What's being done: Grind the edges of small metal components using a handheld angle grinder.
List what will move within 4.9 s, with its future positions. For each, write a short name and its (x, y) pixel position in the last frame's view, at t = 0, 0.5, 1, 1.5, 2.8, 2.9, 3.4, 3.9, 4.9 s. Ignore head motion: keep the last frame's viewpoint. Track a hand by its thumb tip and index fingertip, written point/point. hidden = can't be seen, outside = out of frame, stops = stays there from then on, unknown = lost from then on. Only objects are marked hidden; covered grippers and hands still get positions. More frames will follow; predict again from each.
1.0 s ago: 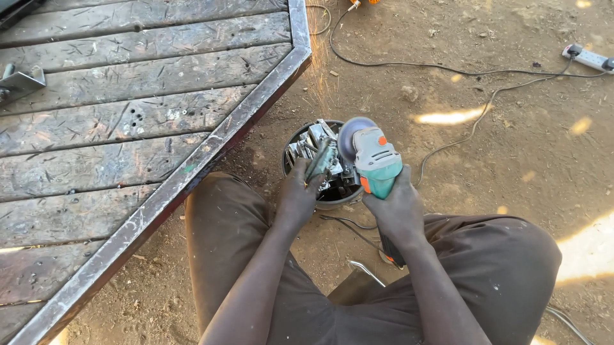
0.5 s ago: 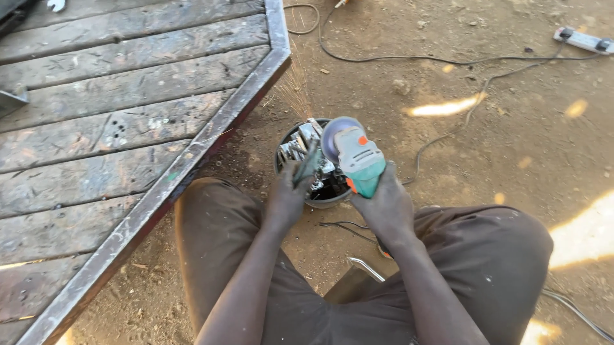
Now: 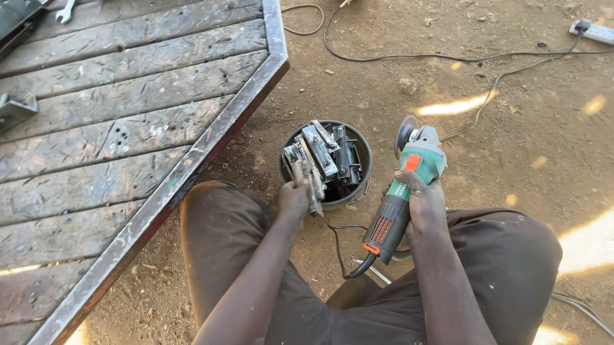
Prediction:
teal and black angle grinder: (405, 187) (418, 175) (416, 164) (414, 169) (447, 181) (457, 176) (399, 187) (411, 181) (392, 185)
narrow steel bracket: (308, 184) (363, 146) (374, 152) stops
wide steel bracket with bolts: (14, 112) (14, 112) (14, 112) (14, 112) (333, 205) (340, 198) (337, 205) (335, 197) (335, 203)
left hand: (312, 186)/(309, 185) (374, 152)/(360, 149) (355, 152)/(354, 139) (353, 164)/(347, 145) (320, 187)/(337, 190) (332, 177)/(345, 184) (327, 176)/(335, 187) (331, 171)/(345, 186) (333, 175)/(345, 190)
right hand: (395, 174)/(410, 168) (409, 161)/(420, 163) (407, 151)/(418, 154) (403, 160)/(409, 162) (425, 185)/(445, 168) (428, 192)/(461, 158) (393, 213)/(415, 184) (401, 209)/(423, 184) (390, 214)/(409, 187)

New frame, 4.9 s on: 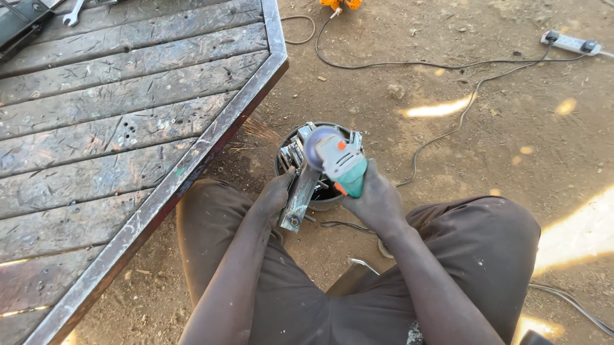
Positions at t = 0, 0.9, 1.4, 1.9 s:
teal and black angle grinder: (346, 172) (336, 181) (332, 191) (331, 195)
wide steel bracket with bolts: (300, 195) (295, 187) (289, 170) (287, 170)
left hand: (296, 166)/(308, 181) (275, 165)/(290, 170) (263, 171)/(278, 170) (267, 159)/(281, 164)
right hand: (344, 199)/(362, 175) (339, 211)/(352, 169) (340, 222)/(349, 183) (340, 224)/(347, 182)

